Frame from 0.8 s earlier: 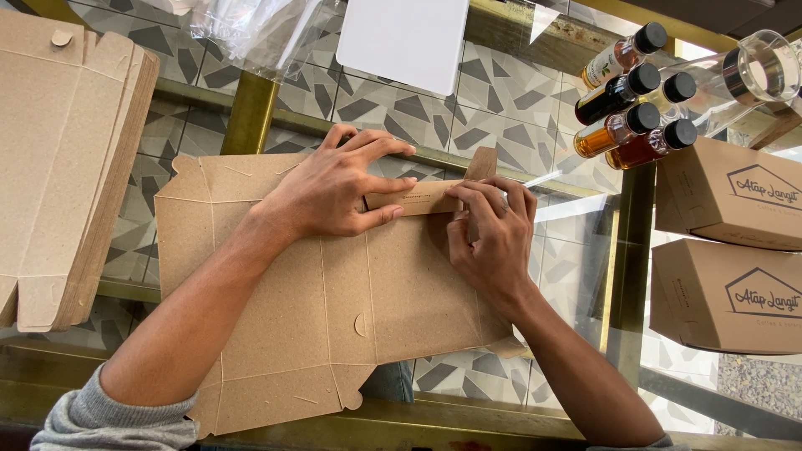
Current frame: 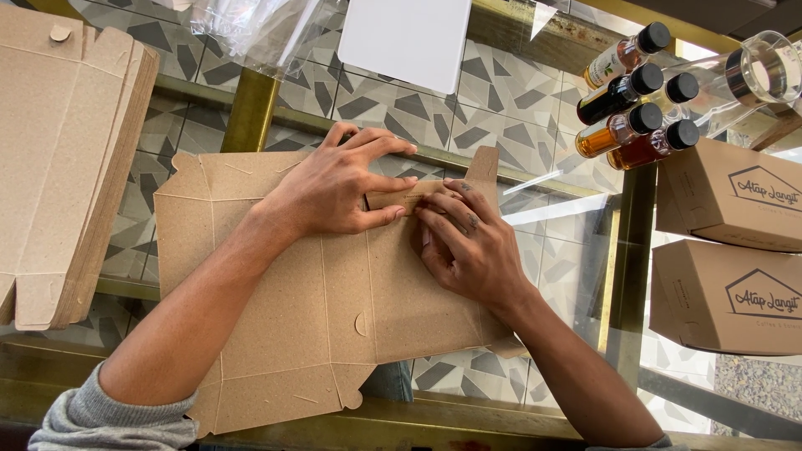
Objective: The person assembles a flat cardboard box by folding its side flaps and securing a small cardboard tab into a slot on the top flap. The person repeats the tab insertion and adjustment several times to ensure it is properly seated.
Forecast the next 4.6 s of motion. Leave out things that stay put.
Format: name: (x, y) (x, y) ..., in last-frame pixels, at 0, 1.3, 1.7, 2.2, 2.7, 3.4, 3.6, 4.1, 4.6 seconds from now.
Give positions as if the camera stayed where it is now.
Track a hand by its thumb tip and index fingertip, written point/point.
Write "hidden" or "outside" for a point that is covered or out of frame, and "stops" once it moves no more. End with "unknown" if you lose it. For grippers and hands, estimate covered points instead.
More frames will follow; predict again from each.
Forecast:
left hand: (401, 213)/(406, 192) (373, 182)/(402, 178) (363, 172)/(404, 172) (388, 189)/(407, 175) (382, 188)/(411, 167) (355, 160)/(404, 148) (378, 180)/(412, 170) (383, 191)/(419, 186) (395, 181)/(413, 169)
right hand: (428, 230)/(416, 216) (418, 228)/(410, 210) (418, 225)/(410, 207) (419, 226)/(410, 208) (418, 227)/(411, 209) (417, 228)/(410, 208) (418, 227)/(411, 208) (418, 226)/(411, 209) (433, 215)/(438, 173)

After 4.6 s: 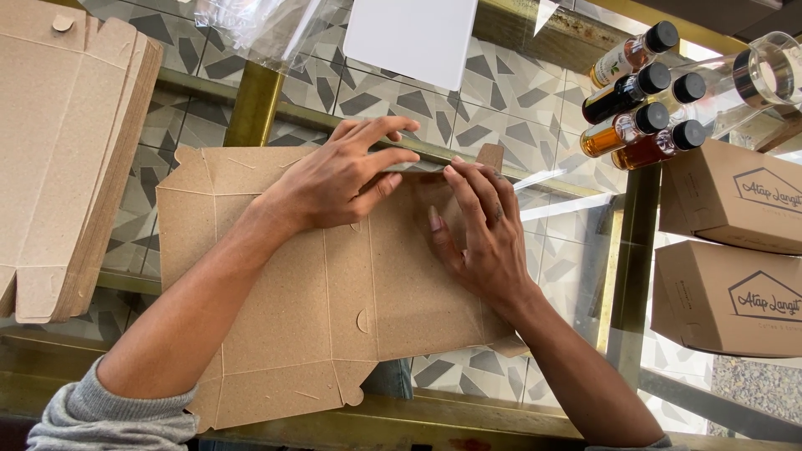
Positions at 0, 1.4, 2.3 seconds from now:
left hand: (399, 177)/(417, 166) (398, 200)/(397, 193) (394, 203)/(400, 180)
right hand: (436, 212)/(442, 170) (418, 221)/(416, 208) (420, 219)/(421, 206)

